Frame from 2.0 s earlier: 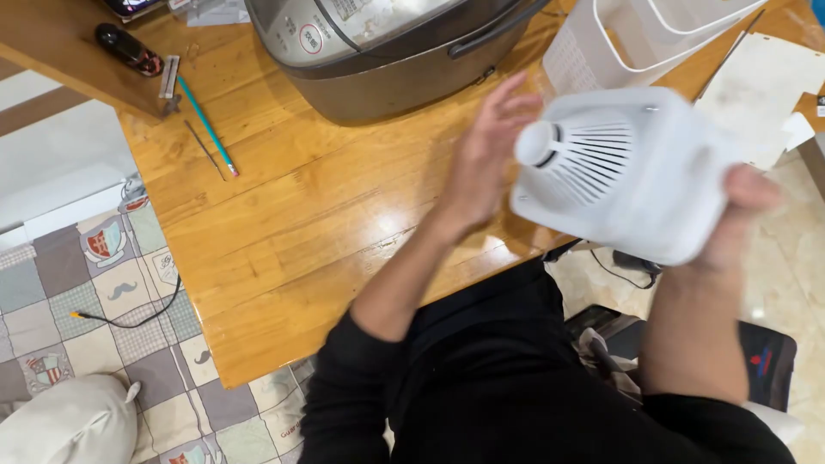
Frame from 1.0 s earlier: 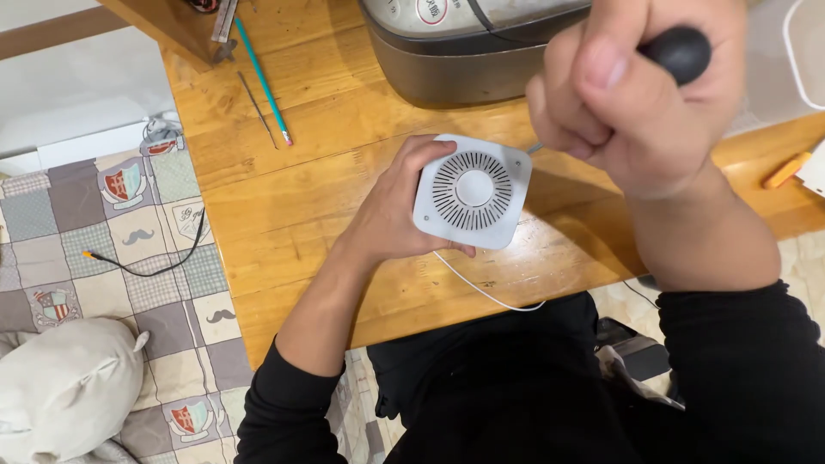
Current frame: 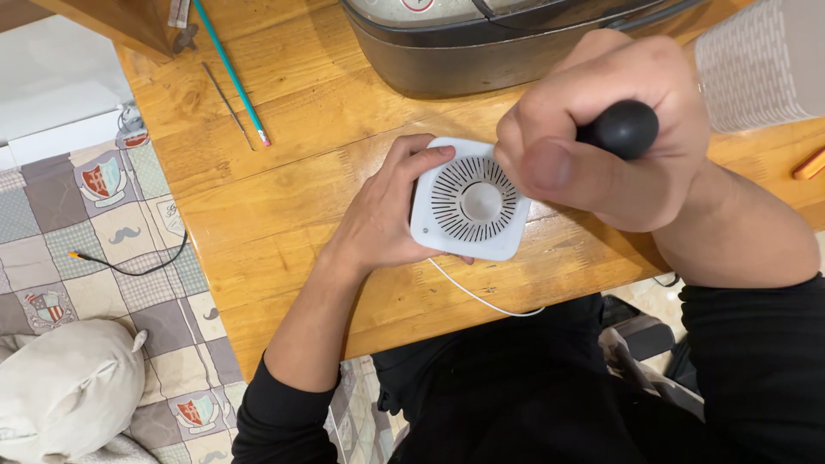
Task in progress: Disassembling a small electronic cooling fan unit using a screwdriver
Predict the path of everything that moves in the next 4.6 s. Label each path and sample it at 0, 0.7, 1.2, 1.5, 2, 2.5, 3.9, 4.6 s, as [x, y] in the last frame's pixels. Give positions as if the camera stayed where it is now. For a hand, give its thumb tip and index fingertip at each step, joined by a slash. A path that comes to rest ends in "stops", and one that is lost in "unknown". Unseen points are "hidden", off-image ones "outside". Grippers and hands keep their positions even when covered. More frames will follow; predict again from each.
black-handled screwdriver: [616, 130] [593, 163] [605, 137] [608, 118] [586, 119] [590, 125] stops
right hand: [516, 157]/[589, 179] [576, 96]/[574, 138] [612, 187]/[600, 91] [682, 38]/[620, 70] [499, 182]/[589, 92] [567, 128]/[584, 123] [552, 141]/[575, 111] [559, 132]/[587, 85]

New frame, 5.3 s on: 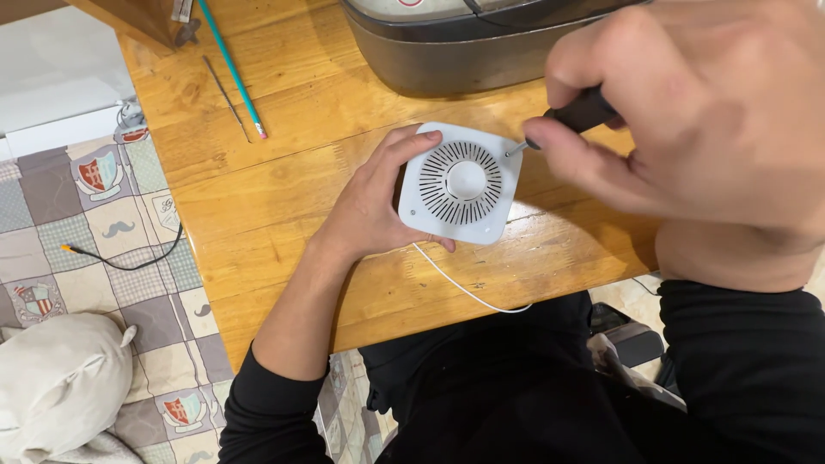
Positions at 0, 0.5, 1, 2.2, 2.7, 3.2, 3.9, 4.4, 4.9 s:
white vented fan cover: [460, 183] [463, 183] [426, 152] [426, 152] [426, 152] [473, 189] [501, 177] [498, 168] [496, 165]
black-handled screwdriver: [576, 115] [571, 144] [586, 126] [764, 93] [734, 102] [691, 114] [500, 196] [501, 206] [500, 205]
small silver screw: [508, 153] [519, 154] hidden [519, 148] [288, 190] stops
small silver screw: [412, 211] [412, 211] [412, 211] [412, 211] [412, 211] [412, 211] [474, 203] stops
left hand: [453, 254]/[438, 140] [454, 264]/[442, 132] [498, 166]/[531, 93] [507, 149]/[507, 153] [276, 189]/[281, 175] [430, 253]/[437, 174] [479, 221]/[473, 201] stops
right hand: [522, 127]/[575, 79] [542, 159]/[561, 109] [543, 147]/[596, 78] [685, 172]/[668, 178] unknown

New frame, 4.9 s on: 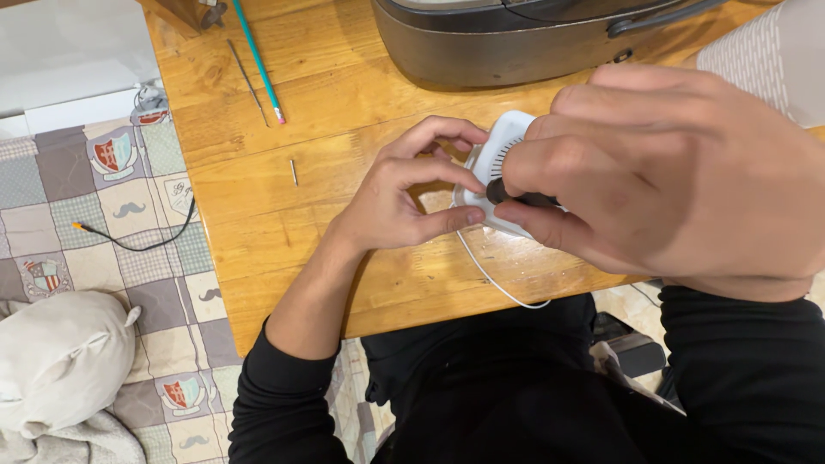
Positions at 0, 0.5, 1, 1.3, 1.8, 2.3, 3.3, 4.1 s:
white vented fan cover: [505, 157] [508, 157] [515, 155] [515, 154] [515, 152] [497, 135] [518, 138] [517, 132]
right hand: [500, 202]/[525, 180] [506, 204]/[519, 183] [496, 209]/[523, 178] [494, 206]/[524, 179] [493, 214]/[522, 181] [469, 198]/[481, 193] [466, 232]/[524, 189] [464, 213]/[522, 183]

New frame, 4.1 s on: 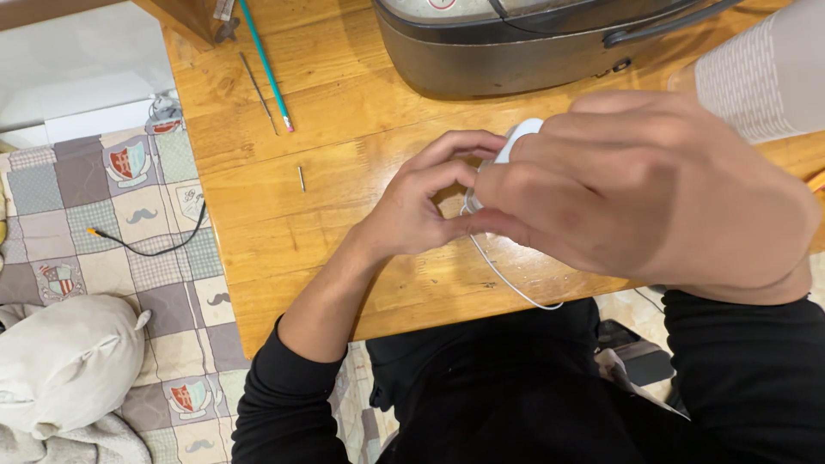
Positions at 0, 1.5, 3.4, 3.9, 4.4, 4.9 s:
white vented fan cover: [518, 139] [525, 139] [544, 185] [544, 187] [544, 187] [552, 187]
black-handled screwdriver: hidden [549, 203] hidden hidden hidden [817, 122]
small silver screw: hidden hidden [498, 195] [421, 188] [350, 181] [285, 175]
left hand: [501, 222]/[486, 202] [502, 225]/[495, 203] [495, 199]/[495, 197] [339, 128]/[336, 122] [277, 158]/[269, 159] [551, 277]/[560, 164]
right hand: [466, 216]/[521, 188] [540, 229]/[522, 227] unknown

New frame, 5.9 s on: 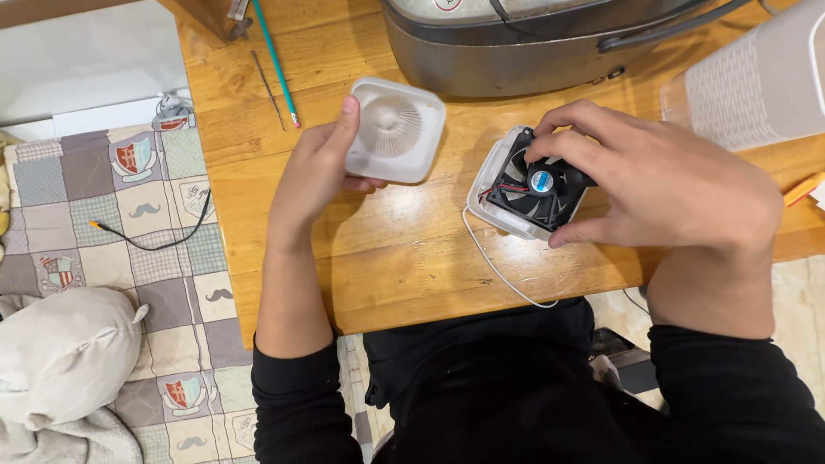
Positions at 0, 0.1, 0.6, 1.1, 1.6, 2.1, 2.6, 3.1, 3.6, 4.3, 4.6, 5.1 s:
white fan base housing with cord: [503, 193] [503, 193] [503, 193] [503, 193] [503, 193] [540, 178] [558, 182] [554, 184] [564, 187] [542, 189] [517, 195] [534, 189]
black-handled screwdriver: [586, 178] [586, 178] [587, 182] [588, 187] [582, 202] [577, 175] [590, 181] [585, 180] [592, 179] [583, 182] [534, 196] [582, 182]
black cooling fan: [539, 182] [538, 182] [538, 183] [527, 195] [494, 219] [498, 215] [514, 203] [502, 194] [510, 190] [496, 210] hidden hidden
left hand: [354, 100]/[387, 142] [354, 104]/[369, 158] [343, 102]/[352, 117] [462, 204]/[444, 150] [488, 252]/[497, 182] [492, 250]/[500, 176] [507, 230]/[512, 167] [504, 229]/[499, 158] [522, 241]/[502, 152] [524, 252]/[508, 164] [503, 242]/[475, 138] [500, 237]/[486, 134]
right hand: [561, 242]/[542, 151] [560, 243]/[541, 151] [562, 249]/[526, 153] [557, 259]/[531, 165] [540, 279]/[525, 173] [560, 248]/[552, 139] [543, 244]/[570, 157] [551, 248]/[551, 146] [584, 249]/[525, 146] [547, 241]/[542, 156] [490, 250]/[500, 159] [564, 250]/[543, 160]

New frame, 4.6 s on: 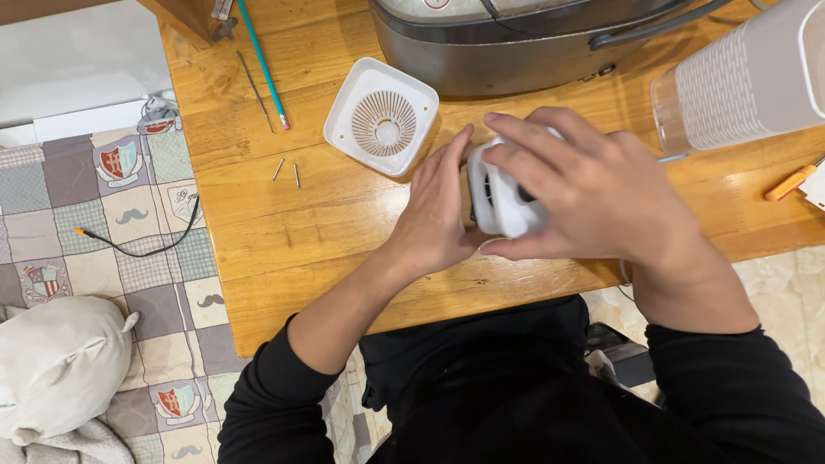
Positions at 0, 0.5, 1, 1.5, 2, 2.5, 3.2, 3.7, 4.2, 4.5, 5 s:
white fan base housing with cord: [513, 191] [530, 184] [521, 186] [532, 183] [542, 185] [535, 179] [512, 182] [524, 171] [533, 167] [535, 170] [536, 175]
black-handled screwdriver: [528, 192] [576, 177] [563, 185] [577, 182] [596, 182] [592, 170] [562, 185] [585, 157] [593, 153] [591, 156] [595, 163]
left hand: [498, 239]/[468, 134] [495, 234]/[479, 130] [509, 250]/[475, 126] [513, 244]/[487, 132] [513, 246]/[479, 128] [514, 243]/[481, 133] [512, 249]/[471, 126] [515, 238]/[475, 117] [513, 239]/[481, 118] [514, 241]/[484, 122] [510, 241]/[486, 124]
right hand: [485, 248]/[494, 154] [560, 246]/[537, 155] [540, 255]/[521, 157] [546, 248]/[534, 157] [557, 251]/[551, 158] [559, 249]/[548, 151] [527, 253]/[529, 163] [544, 236]/[541, 141] [550, 237]/[547, 130] [552, 237]/[549, 135] [554, 239]/[549, 138]

